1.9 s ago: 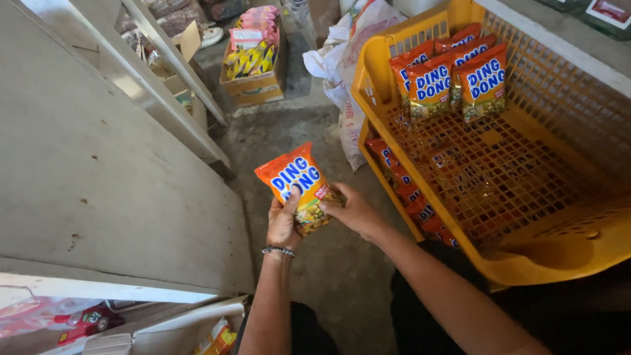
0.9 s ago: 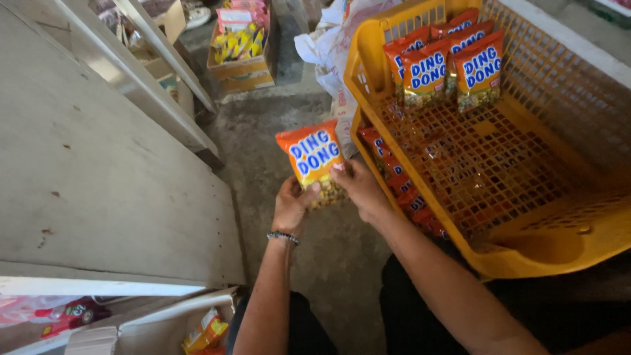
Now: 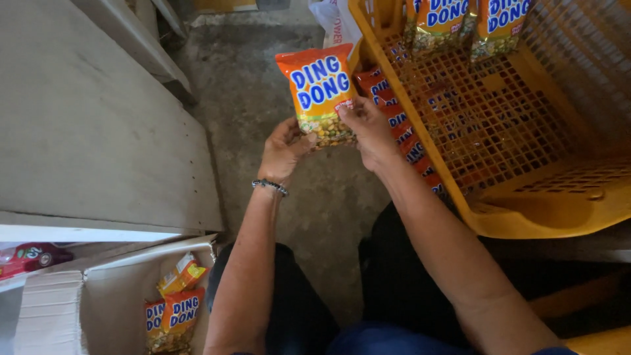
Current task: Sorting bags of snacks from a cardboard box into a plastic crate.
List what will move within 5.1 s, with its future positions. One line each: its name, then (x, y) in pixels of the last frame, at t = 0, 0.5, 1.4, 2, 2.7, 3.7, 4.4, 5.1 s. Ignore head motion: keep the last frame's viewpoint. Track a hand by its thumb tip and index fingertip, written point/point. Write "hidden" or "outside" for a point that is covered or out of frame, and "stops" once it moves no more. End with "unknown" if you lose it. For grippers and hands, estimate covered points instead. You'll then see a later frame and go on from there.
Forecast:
orange Ding Dong snack bag: (321, 95) (305, 104) (340, 127) (329, 136) (322, 139) (338, 153) (304, 114) (292, 91)
left hand: (317, 137)/(303, 119) (311, 135)/(302, 121) (338, 159)/(334, 138) (306, 122)/(303, 109) (296, 119)/(297, 114) (332, 138)/(334, 134) (305, 120)/(301, 122) (274, 96)/(279, 94)
right hand: (340, 108)/(347, 102) (323, 120)/(329, 103) (364, 79)/(365, 79) (350, 85)/(349, 87) (338, 94)/(337, 97) (325, 106)/(325, 109) (324, 130)/(338, 99) (332, 106)/(352, 96)

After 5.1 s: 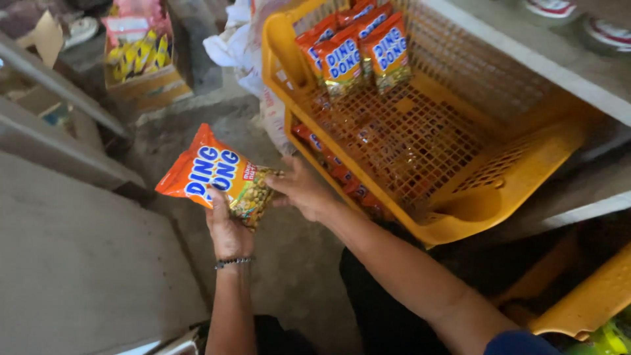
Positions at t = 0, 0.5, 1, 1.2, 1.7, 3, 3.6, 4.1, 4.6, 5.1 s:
orange Ding Dong snack bag: (220, 178) (279, 58) (355, 71) (362, 70) (362, 68) (359, 84) stops
left hand: (207, 185)/(216, 180) (278, 84)/(265, 77) (359, 90)/(339, 83) (364, 91)/(348, 80) (366, 91)/(349, 85) (277, 212)/(275, 203) (263, 269)/(264, 267) outside/(178, 335) outside outside
right hand: (266, 176)/(287, 159) (315, 101)/(319, 103) (354, 112)/(366, 108) (377, 102)/(375, 109) (372, 100)/(383, 98) (285, 127)/(284, 122) (226, 261)/(227, 262) (257, 277)/(249, 275) (263, 277)/(268, 274) (257, 274)/(249, 272)

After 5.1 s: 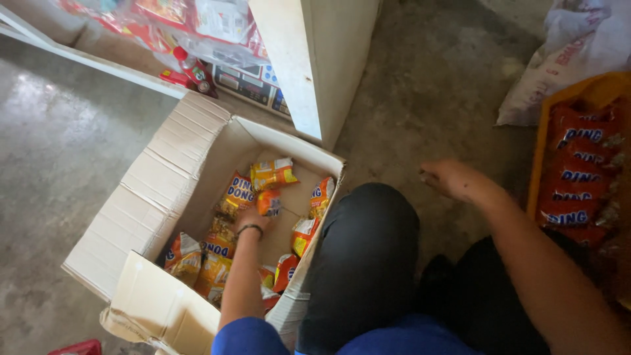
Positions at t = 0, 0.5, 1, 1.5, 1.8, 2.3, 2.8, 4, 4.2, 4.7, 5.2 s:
orange Ding Dong snack bag: (263, 206) (339, 159) (467, 76) (488, 69) (482, 76) (481, 82) (481, 90) (501, 95) (499, 101) (485, 116) (474, 125)
left hand: (266, 217)/(254, 210) (339, 181)/(338, 155) (481, 81)/(457, 74) (479, 61)/(474, 68) (463, 57)/(473, 62) (469, 54)/(467, 71) (476, 58)/(474, 76) (437, 58)/(445, 63) (445, 76)/(437, 84) (433, 74)/(421, 84) (437, 76)/(433, 76)
right hand: (427, 178)/(415, 170) (431, 159)/(422, 156) (476, 119)/(488, 102) (480, 123)/(484, 118) (479, 131)/(478, 131) (477, 133)/(478, 128) (454, 151)/(454, 148) (550, 99)/(534, 100) (559, 96)/(548, 96) (541, 111)/(536, 117) (527, 120)/(526, 117)

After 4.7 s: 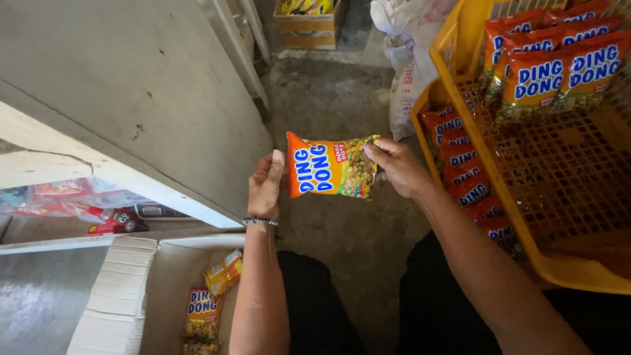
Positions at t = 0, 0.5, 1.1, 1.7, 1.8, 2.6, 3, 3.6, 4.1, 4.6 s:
orange Ding Dong snack bag: (330, 167) (324, 178) (339, 141) (300, 157) (296, 158) (298, 160) (306, 166) (306, 170) (305, 160) (309, 154)
left hand: (279, 153)/(283, 159) (280, 155)/(281, 154) (288, 145)/(291, 153) (293, 154)/(296, 151) (293, 154)/(297, 145) (271, 148)/(290, 143) (256, 147)/(280, 142) (257, 152)/(274, 149) (272, 148)/(288, 147) (270, 150)/(285, 144)
right hand: (363, 147)/(365, 152) (358, 158)/(359, 154) (373, 138)/(373, 148) (309, 220)/(313, 206) (324, 196)/(328, 187) (342, 175)/(345, 175) (352, 175)/(357, 174) (350, 179)/(359, 176) (351, 162)/(358, 164) (358, 152)/(363, 154)

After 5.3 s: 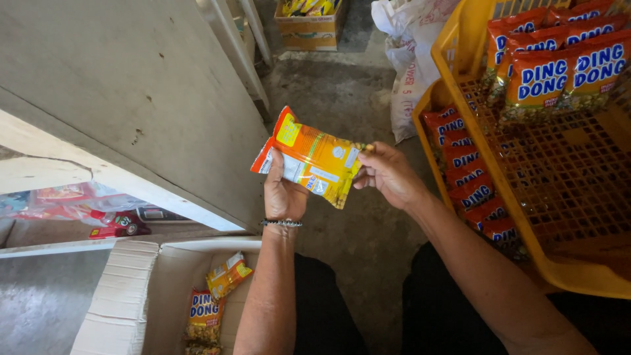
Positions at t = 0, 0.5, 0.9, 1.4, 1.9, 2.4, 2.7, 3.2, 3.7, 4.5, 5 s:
orange Ding Dong snack bag: (312, 158) (335, 191) (346, 156) (365, 134) (364, 133) (362, 132) (353, 131) (352, 131) (351, 128) (352, 132) (351, 134)
left hand: (271, 153)/(287, 149) (321, 158)/(324, 169) (285, 145)/(301, 152) (349, 174)/(343, 175) (351, 171)/(347, 173) (340, 165)/(339, 168) (333, 159)/(332, 166) (327, 158)/(324, 169) (320, 157)/(321, 166) (318, 155)/(317, 164) (313, 153)/(314, 162)
right hand: (360, 154)/(363, 157) (340, 200)/(339, 171) (349, 161)/(355, 142) (385, 139)/(384, 131) (389, 133)/(382, 128) (387, 131)/(381, 129) (405, 117)/(395, 118) (405, 117)/(402, 121) (407, 115)/(402, 122) (406, 118)/(402, 125) (398, 123)/(396, 129)

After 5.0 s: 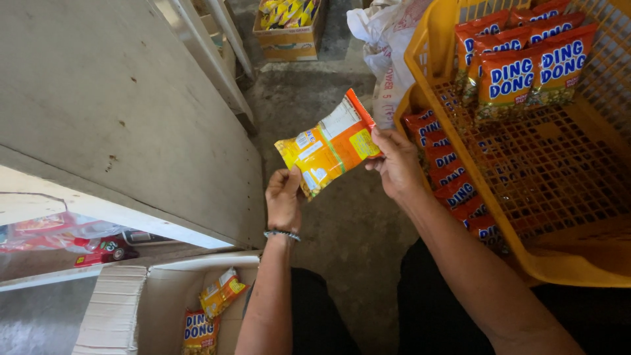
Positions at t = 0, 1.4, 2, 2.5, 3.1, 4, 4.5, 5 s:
orange Ding Dong snack bag: (329, 145) (289, 161) (310, 165) (301, 174) (333, 111) (545, 74) (543, 70) (550, 70)
left hand: (294, 166)/(296, 175) (264, 162)/(279, 151) (256, 165)/(260, 162) (258, 169)/(257, 171) (291, 146)/(290, 129) (356, 176)/(355, 173) (360, 199)/(356, 194) (365, 208)/(367, 201)
right hand: (374, 131)/(374, 137) (326, 175)/(331, 172) (350, 165)/(353, 161) (343, 165)/(344, 162) (379, 115)/(376, 122) (559, 102)/(552, 101) (567, 109)/(559, 100) (552, 93)/(570, 93)

